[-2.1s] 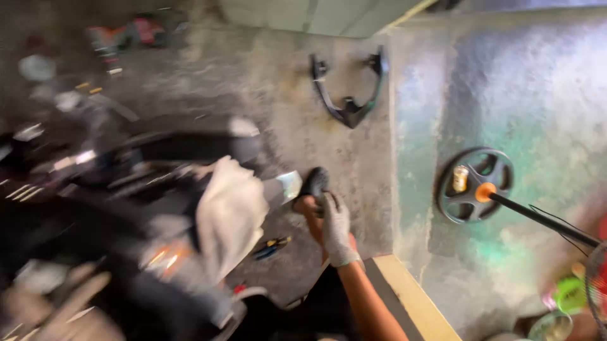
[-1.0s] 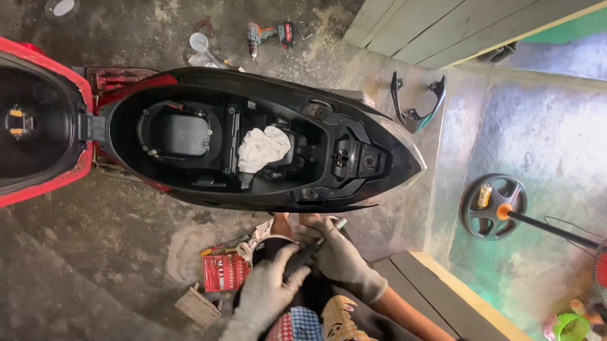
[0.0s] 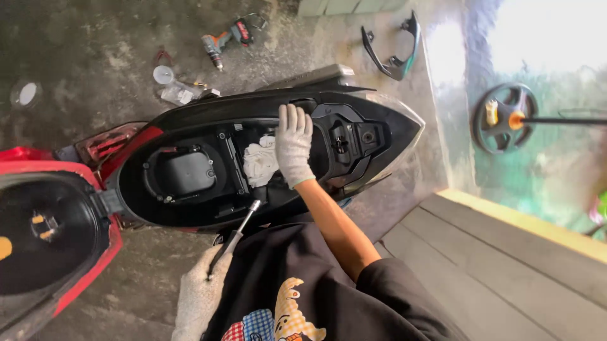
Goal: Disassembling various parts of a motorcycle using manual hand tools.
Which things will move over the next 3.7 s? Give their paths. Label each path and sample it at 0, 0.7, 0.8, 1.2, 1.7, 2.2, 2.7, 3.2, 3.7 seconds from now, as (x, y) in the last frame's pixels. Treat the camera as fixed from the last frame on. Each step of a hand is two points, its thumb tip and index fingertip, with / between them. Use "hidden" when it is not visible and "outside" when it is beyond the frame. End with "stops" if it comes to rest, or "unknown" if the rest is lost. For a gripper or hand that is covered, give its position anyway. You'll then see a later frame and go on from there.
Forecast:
black-handled socket wrench: (233, 240) (197, 230) (204, 231) (208, 221) (202, 216) (209, 212) (211, 203) (221, 196) (261, 158)
left hand: (228, 257)/(226, 250) (190, 245)/(186, 237) (196, 246)/(192, 238) (201, 236)/(199, 228) (196, 230)/(194, 221) (203, 226)/(202, 217) (203, 216)/(202, 208) (210, 214)/(213, 199) (276, 168)/(259, 149)
right hand: (281, 126)/(283, 105) (289, 119)/(289, 114) (289, 118)/(289, 112) (347, 142)/(368, 136) (356, 141)/(365, 140) (360, 141)/(366, 139) (360, 141)/(365, 138) (362, 143)/(366, 136) (440, 190)/(438, 185)

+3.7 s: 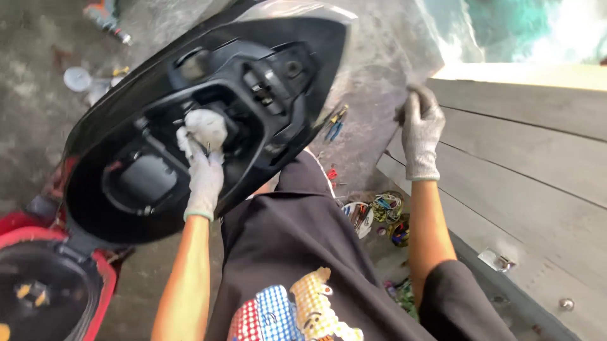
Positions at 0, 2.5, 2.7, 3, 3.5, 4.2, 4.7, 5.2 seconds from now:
black-handled socket wrench: (199, 144) hidden hidden hidden (206, 133) stops
yellow and black screwdriver: hidden (340, 107) (339, 94) (354, 131) (333, 221) (267, 177) (268, 166) (269, 163)
right hand: (406, 100)/(403, 93) (333, 104)/(341, 109) (335, 96)/(339, 94) (354, 135)/(348, 130) (298, 244)/(287, 216) (281, 142)/(267, 140) stops

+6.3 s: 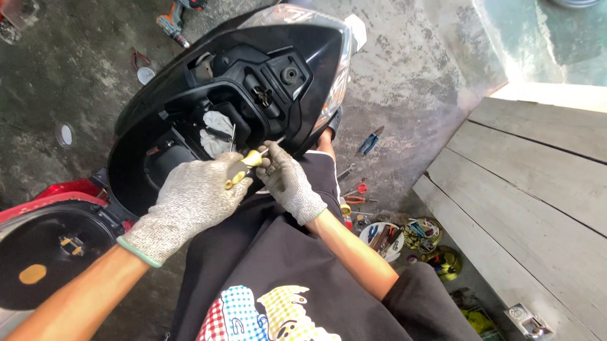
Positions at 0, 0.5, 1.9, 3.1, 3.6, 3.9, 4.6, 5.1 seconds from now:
yellow and black screwdriver: (252, 159) (260, 169) (247, 175) (224, 180) (200, 181) (145, 182) (201, 174) (210, 173)
left hand: (247, 180)/(237, 159) (226, 218)/(246, 184) (237, 206)/(216, 198) (214, 180)/(201, 193) (163, 173)/(187, 190) (104, 192)/(132, 203) (254, 170)/(247, 167) (259, 165)/(249, 161)
right hand: (275, 144)/(267, 145) (279, 144)/(271, 147) (261, 169)/(254, 148) (273, 149)/(275, 140) (284, 138)/(289, 133) (282, 148)/(278, 136) (305, 147)/(309, 119) (314, 175)/(321, 155)

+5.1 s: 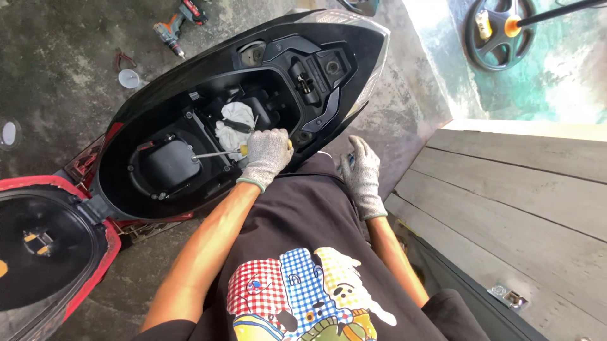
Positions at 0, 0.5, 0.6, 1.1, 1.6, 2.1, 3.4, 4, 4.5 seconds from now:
yellow and black screwdriver: (243, 151) (218, 161) (210, 177) (205, 196) (199, 216) (189, 214) (243, 156) (276, 112) (232, 153)
left hand: (291, 145)/(282, 142) (263, 163)/(264, 159) (256, 173)/(255, 170) (251, 180)/(241, 175) (236, 190)/(223, 187) (231, 195)/(222, 193) (275, 157)/(267, 151) (268, 99)/(254, 97) (230, 152)/(213, 143)
right hand: (344, 156)/(353, 137) (316, 144)/(313, 129) (307, 159)/(303, 146) (300, 158)/(301, 151) (283, 148)/(303, 158) (294, 161)/(301, 155) (297, 172)/(300, 149) (326, 115)/(329, 103) (320, 124)/(326, 121)

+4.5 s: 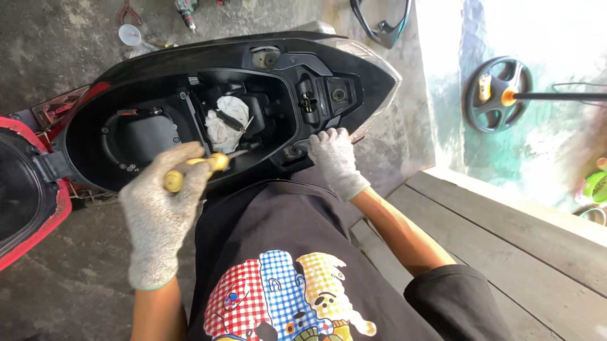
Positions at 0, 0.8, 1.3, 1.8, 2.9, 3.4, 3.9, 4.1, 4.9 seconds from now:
yellow and black screwdriver: (213, 164) (289, 159) (291, 158) (294, 158) (298, 144) (296, 136) (288, 111) (318, 102) (358, 164)
left hand: (211, 163)/(196, 148) (290, 166)/(280, 146) (293, 166)/(282, 145) (296, 168)/(287, 146) (303, 151)/(270, 145) (288, 129)/(266, 122) (286, 112)/(268, 101) (301, 140)/(298, 131) (289, 148)/(278, 143)
right hand: (311, 145)/(317, 143) (310, 155)/(316, 139) (309, 157)/(315, 139) (310, 157)/(315, 139) (305, 150)/(305, 136) (306, 147)/(301, 132) (309, 143)/(306, 136) (327, 138)/(322, 132) (345, 176)/(331, 178)

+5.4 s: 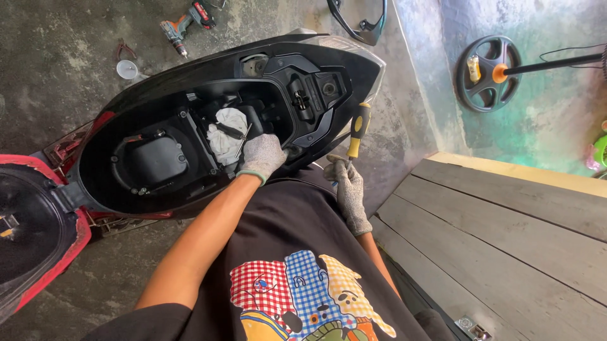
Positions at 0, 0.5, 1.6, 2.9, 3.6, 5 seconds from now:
yellow and black screwdriver: (355, 145) (358, 142) (314, 120) (253, 238) (276, 266) (223, 229)
left hand: (289, 151)/(276, 148) (292, 141)/(281, 131) (299, 120)/(291, 113) (230, 249)/(242, 247) (266, 281)/(254, 275) (228, 237)/(223, 239)
right hand: (340, 161)/(329, 158) (343, 159)/(333, 156) (314, 139)/(317, 133) (261, 227)/(257, 229) (293, 268)/(289, 265) (191, 301)/(183, 300)

